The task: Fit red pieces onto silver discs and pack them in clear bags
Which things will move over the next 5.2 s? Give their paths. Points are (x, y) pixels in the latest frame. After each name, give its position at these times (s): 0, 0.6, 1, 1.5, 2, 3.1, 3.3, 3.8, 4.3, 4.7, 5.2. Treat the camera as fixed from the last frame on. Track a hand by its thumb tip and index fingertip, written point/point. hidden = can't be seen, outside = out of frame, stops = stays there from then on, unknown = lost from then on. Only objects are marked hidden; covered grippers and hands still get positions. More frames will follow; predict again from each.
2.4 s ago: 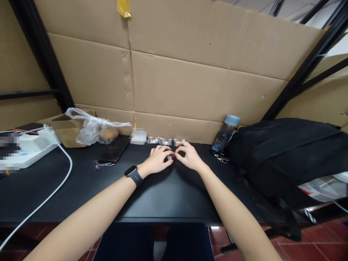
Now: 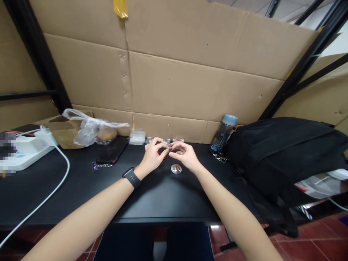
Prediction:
silver disc: (176, 169) (176, 169) (176, 169) (176, 169) (175, 169) (170, 151) (173, 149) (180, 147) (180, 146) (181, 146) (187, 144)
silver disc: (169, 148) (169, 150) (170, 150) (167, 154) (168, 154) (169, 151) (172, 149) (179, 147) (179, 146) (181, 146) (186, 144)
small red piece: (177, 167) (177, 167) (177, 167) (177, 167) (177, 166) (172, 151) (176, 150) (183, 149) (183, 149) (185, 148) (190, 146)
small red piece: (166, 148) (167, 150) (167, 152) (170, 153) (167, 152) (167, 151) (169, 151) (176, 148) (176, 149) (177, 148) hidden
small clear bag: hidden hidden hidden hidden hidden hidden hidden hidden (134, 135) (150, 136) (176, 161)
left hand: (168, 149)/(168, 149) (166, 152)/(168, 152) (168, 152)/(169, 152) (171, 156)/(172, 153) (167, 153)/(167, 154) (168, 152)/(170, 153) (151, 145)/(154, 142) (135, 142)/(136, 140) (134, 137)/(136, 138) (150, 142)/(152, 142) (174, 175)/(178, 171)
right hand: (171, 155)/(173, 150) (169, 157)/(172, 150) (172, 151)/(172, 154) (172, 152)/(173, 155) (177, 171)/(178, 170) (169, 157)/(169, 145) (170, 155)/(172, 145) (177, 151)/(178, 143) (177, 153)/(178, 144) (178, 151)/(179, 143) (184, 149)/(183, 141)

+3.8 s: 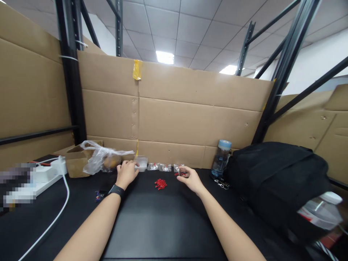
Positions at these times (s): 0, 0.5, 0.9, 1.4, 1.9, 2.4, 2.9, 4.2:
silver disc: (180, 173) (180, 172) (181, 172) (186, 170) (188, 182) (185, 188) (180, 188) (178, 188)
silver disc: (179, 173) (179, 172) (181, 172) (186, 170) (187, 182) (184, 188) (179, 188) (177, 189)
small red piece: (183, 175) (183, 174) (185, 174) (189, 171) (191, 181) (186, 187) hidden hidden
small clear bag: hidden (137, 162) (152, 162) (177, 187) (179, 184) (177, 186) stops
left hand: (137, 168)/(139, 167) (137, 164)/(138, 164) (152, 168)/(153, 169) (175, 204)/(178, 199) (177, 205)/(181, 195) (176, 206)/(183, 200) (176, 208)/(183, 202) (172, 188)/(175, 188)
right hand: (177, 178)/(178, 168) (178, 179)/(178, 169) (179, 177)/(179, 169) (184, 175)/(183, 167) (190, 191)/(188, 182) (183, 200)/(186, 192) (181, 192)/(182, 182) (183, 184)/(181, 178)

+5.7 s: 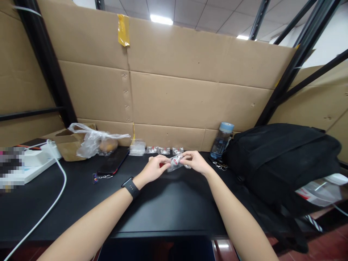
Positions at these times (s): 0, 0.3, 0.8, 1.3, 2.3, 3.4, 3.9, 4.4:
silver disc: (175, 162) (172, 160) (175, 149) hidden hidden hidden hidden hidden
silver disc: (175, 162) (172, 160) (175, 149) hidden hidden hidden hidden hidden
silver disc: hidden hidden (187, 165) (187, 165) (187, 164) (170, 160) stops
small clear bag: (175, 163) (172, 161) (174, 149) (170, 150) (176, 151) stops
left hand: (170, 165)/(172, 166) (167, 162)/(169, 162) (159, 165)/(160, 163) (162, 169)/(163, 165) (164, 161)/(166, 162) (169, 161)/(170, 161) stops
right hand: (179, 162)/(179, 160) (176, 162)/(177, 162) (179, 150)/(179, 150) (178, 151)/(179, 150) (189, 169)/(186, 162) (172, 168)/(173, 159) stops

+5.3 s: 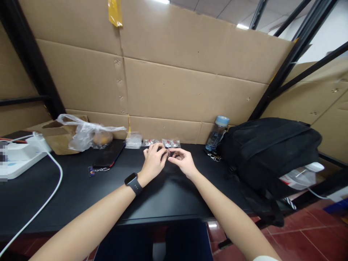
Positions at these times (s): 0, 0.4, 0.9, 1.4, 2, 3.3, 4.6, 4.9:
silver disc: (168, 154) (170, 152) (169, 153) (169, 156) (169, 162) (174, 179) stops
silver disc: hidden hidden hidden hidden hidden (181, 151) (172, 155) (171, 159)
small red piece: hidden hidden hidden hidden (171, 159) (174, 176) stops
small red piece: hidden hidden hidden hidden hidden (164, 153) (170, 156) (171, 159)
left hand: (166, 154)/(167, 154) (167, 153)/(168, 152) (167, 153)/(167, 153) (166, 151)/(170, 152) (172, 162)/(171, 162) (164, 153)/(164, 153) (170, 155)/(169, 156) (170, 156)/(171, 153)
right hand: (169, 160)/(170, 151) (170, 158)/(170, 150) (172, 157)/(170, 152) (173, 155)/(172, 157) (173, 158)/(172, 158) (181, 156)/(180, 150) (173, 156)/(171, 158) (173, 160)/(172, 161)

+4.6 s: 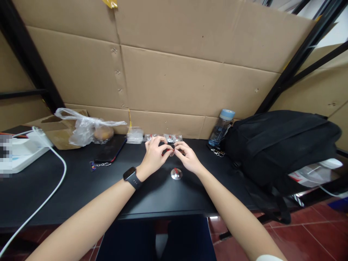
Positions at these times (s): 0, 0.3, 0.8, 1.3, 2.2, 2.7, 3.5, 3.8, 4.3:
silver disc: (176, 174) (176, 174) (176, 174) (176, 174) (176, 174) (176, 175) (180, 146) (174, 150) (176, 151)
silver disc: (174, 150) (173, 154) (172, 161) (170, 164) (169, 164) (171, 163) (170, 148) (173, 150) (175, 151)
small red piece: (172, 151) (173, 155) (173, 158) (171, 160) (170, 162) (170, 161) (168, 148) (170, 150) (172, 150)
small clear bag: hidden hidden hidden hidden (159, 139) (173, 149) (174, 149) hidden hidden
left hand: (172, 150)/(171, 151) (171, 151)/(173, 148) (173, 159)/(172, 159) (171, 160)/(173, 158) (162, 144)/(163, 144) (171, 163)/(173, 161) (169, 148)/(168, 150) (171, 149)/(171, 151) (169, 146)/(170, 146)
right hand: (174, 151)/(173, 154) (175, 155)/(174, 156) (175, 156)/(175, 158) (175, 157)/(175, 158) (176, 163)/(175, 163) (177, 177)/(174, 175) (182, 148)/(182, 149) (176, 149)/(177, 151) (178, 150)/(175, 145)

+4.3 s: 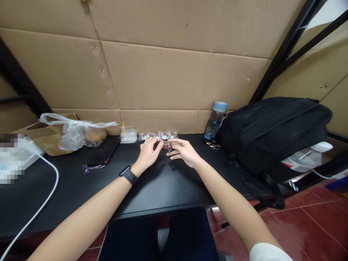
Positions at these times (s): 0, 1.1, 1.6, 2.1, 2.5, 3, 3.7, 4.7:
silver disc: (169, 147) (182, 142) (184, 157) (180, 157) (177, 156) (173, 157) stops
silver disc: (168, 147) (181, 143) (183, 158) (179, 158) (175, 157) stops
left hand: (162, 143)/(163, 143) (167, 167)/(177, 153) (171, 172)/(177, 165) (171, 173)/(178, 165) (170, 172)/(177, 165) (170, 173)/(177, 166) (168, 170)/(174, 166) (169, 172)/(175, 170)
right hand: (171, 146)/(168, 142) (182, 147)/(180, 139) (183, 166)/(184, 159) (182, 166)/(181, 159) (179, 163)/(176, 155) (175, 158)/(173, 150) (174, 153)/(173, 146) (173, 156)/(174, 150)

